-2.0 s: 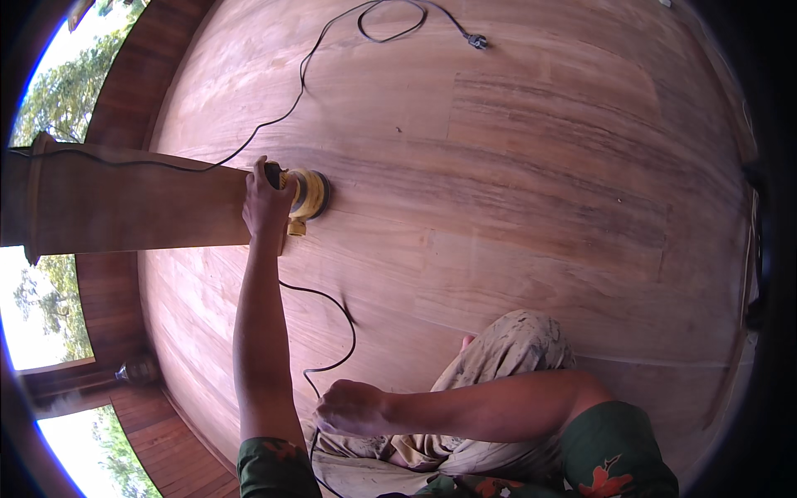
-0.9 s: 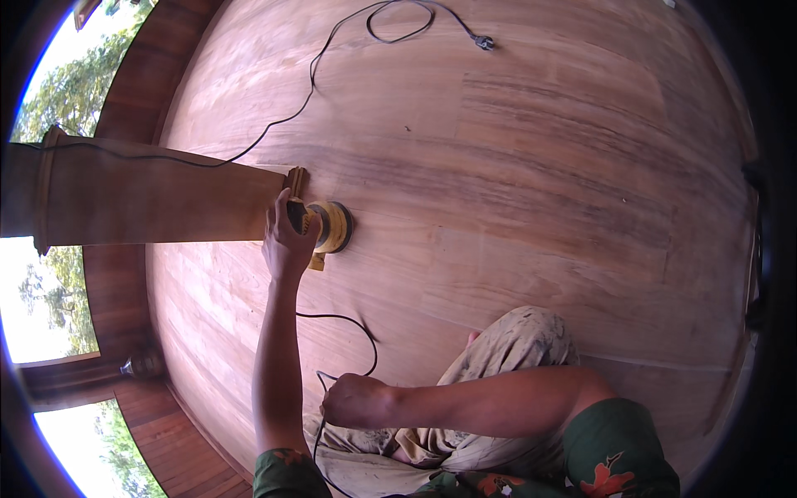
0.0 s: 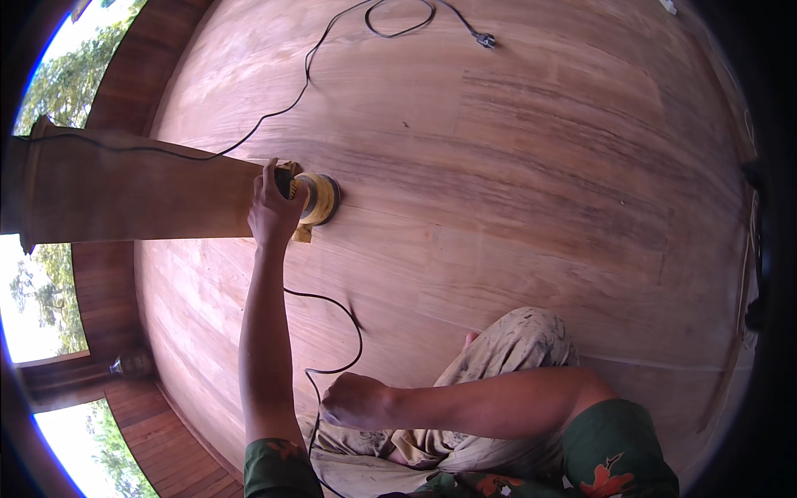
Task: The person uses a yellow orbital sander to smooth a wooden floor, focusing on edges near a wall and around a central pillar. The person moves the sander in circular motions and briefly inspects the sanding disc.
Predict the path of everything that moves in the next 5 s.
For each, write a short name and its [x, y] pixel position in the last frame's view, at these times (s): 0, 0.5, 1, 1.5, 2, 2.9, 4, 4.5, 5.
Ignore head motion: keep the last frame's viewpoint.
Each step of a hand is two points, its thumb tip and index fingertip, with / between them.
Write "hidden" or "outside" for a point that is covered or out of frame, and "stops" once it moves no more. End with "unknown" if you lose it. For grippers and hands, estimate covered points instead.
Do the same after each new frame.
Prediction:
yellow orbital sander: [313, 199] [307, 201] [302, 203] [302, 205] [298, 217] [298, 221] hidden hidden [376, 126]
sander's dark power cord: [359, 342] [356, 339] [356, 340] [355, 341] [359, 346] [346, 329] [321, 406] [389, 393] [405, 409]
left hand: [303, 185]/[275, 158] [297, 185]/[268, 162] [293, 188]/[265, 166] [293, 190]/[265, 169] [288, 203]/[259, 180] [292, 211]/[246, 191] [317, 355]/[314, 360] [456, 369]/[452, 358] [471, 405]/[465, 385]
right hand: [331, 414]/[347, 410] [334, 409]/[341, 412] [336, 409]/[342, 412] [333, 414]/[345, 410] [342, 411]/[347, 412] [335, 383]/[334, 375] unknown

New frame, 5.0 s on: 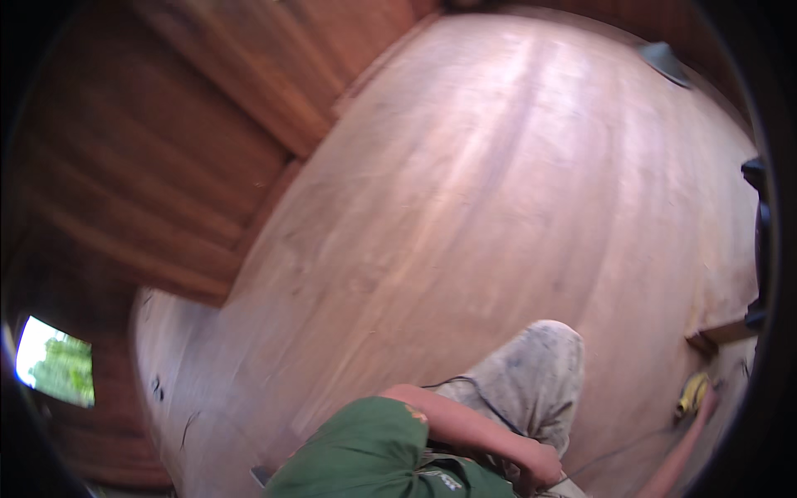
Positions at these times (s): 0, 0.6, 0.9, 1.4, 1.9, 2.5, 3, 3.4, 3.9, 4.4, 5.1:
yellow orbital sander: [692, 396] [696, 389] [699, 380] [700, 378] [700, 376] [701, 380] [701, 381] [703, 381] [704, 382] [701, 378] [698, 396]
sander's dark power cord: [498, 412] [614, 462] [622, 457] [626, 450] stops
left hand: outside/[536, 488] outside outside outside stops

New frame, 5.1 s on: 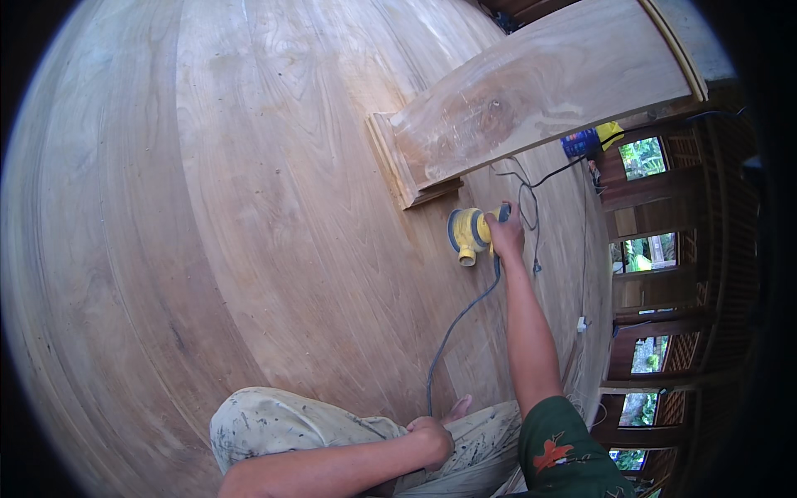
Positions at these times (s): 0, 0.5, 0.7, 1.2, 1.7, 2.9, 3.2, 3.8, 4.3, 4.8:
yellow orbital sander: [473, 230] [467, 223] [465, 220] [458, 225] [448, 229] [434, 232] [431, 233] [427, 235] stops
sander's dark power cord: [445, 339] [443, 340] [444, 340] [437, 336] hidden [423, 338] [423, 339] [428, 349] stops

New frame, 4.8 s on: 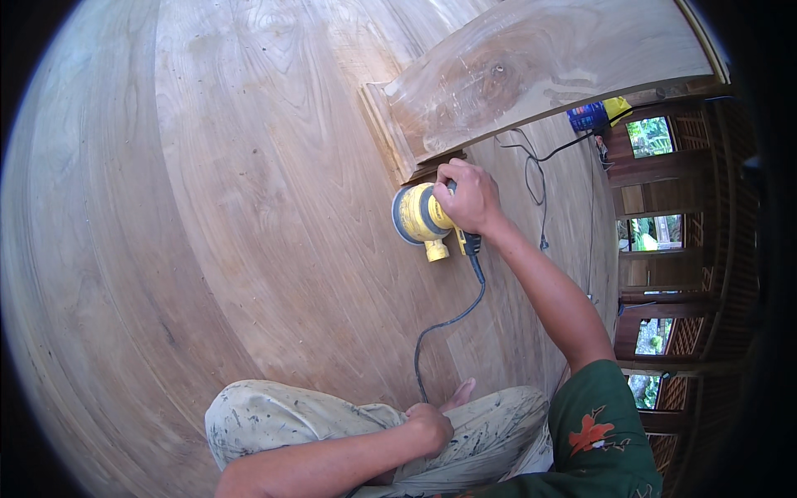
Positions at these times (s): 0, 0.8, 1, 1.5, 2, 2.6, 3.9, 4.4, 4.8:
yellow orbital sander: [425, 212] [428, 212] [432, 214] [439, 213] [446, 212] [438, 211] [430, 212] stops
right hand: [440, 184]/[445, 185] [443, 186]/[447, 186] [446, 186]/[450, 188] [454, 184]/[459, 185] [461, 183]/[466, 184] [452, 180]/[458, 183] [444, 179]/[454, 183] stops

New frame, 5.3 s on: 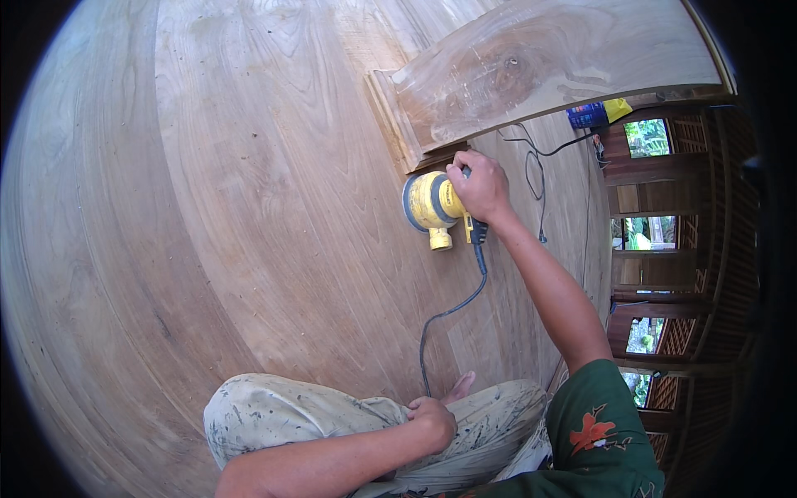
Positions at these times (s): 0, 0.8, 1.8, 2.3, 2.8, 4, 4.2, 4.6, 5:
yellow orbital sander: [435, 200] [443, 198] [455, 196] [457, 197] [453, 191] [472, 186] [472, 182] stops
sander's dark power cord: [435, 316] [438, 313] [443, 305] [444, 309] [442, 303] [451, 291] stops
left hand: [426, 441]/[427, 430] [427, 440]/[428, 428] [419, 434]/[410, 422] [414, 431]/[411, 421] [413, 428]/[407, 421] [418, 419]/[410, 412] stops
right hand: [450, 167]/[458, 173] [461, 164]/[467, 169] [471, 165]/[474, 169] [472, 169]/[479, 139] [466, 159]/[471, 146] [489, 151]/[485, 151] [490, 146]/[486, 147] [490, 148]/[488, 150] [497, 146]/[493, 150]

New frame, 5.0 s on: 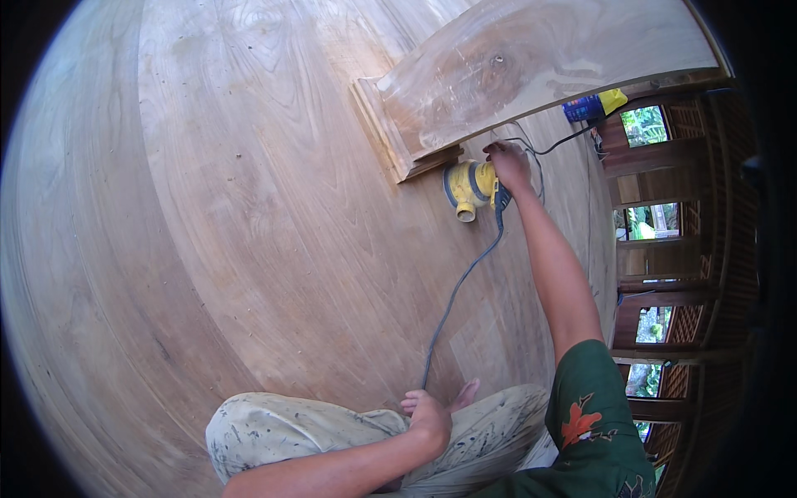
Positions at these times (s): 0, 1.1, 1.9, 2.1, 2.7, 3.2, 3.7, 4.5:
yellow orbital sander: [472, 183] [481, 172] [475, 158] [475, 159] [475, 148] [485, 154] [497, 199] [483, 232]
sander's dark power cord: [455, 293] [464, 275] [456, 261] [457, 262] [449, 261] [451, 261] [452, 270] [438, 280]
left hand: [424, 423]/[415, 417] [420, 404]/[413, 406] [441, 378]/[420, 378] [441, 376]/[421, 377] [438, 361]/[413, 366] stops
right hand: [491, 147]/[487, 151] [502, 139]/[499, 143] [495, 127]/[494, 127] [496, 127]/[494, 128] [497, 116]/[496, 118] [504, 124]/[502, 123] [513, 169]/[509, 171] [497, 205]/[495, 207]

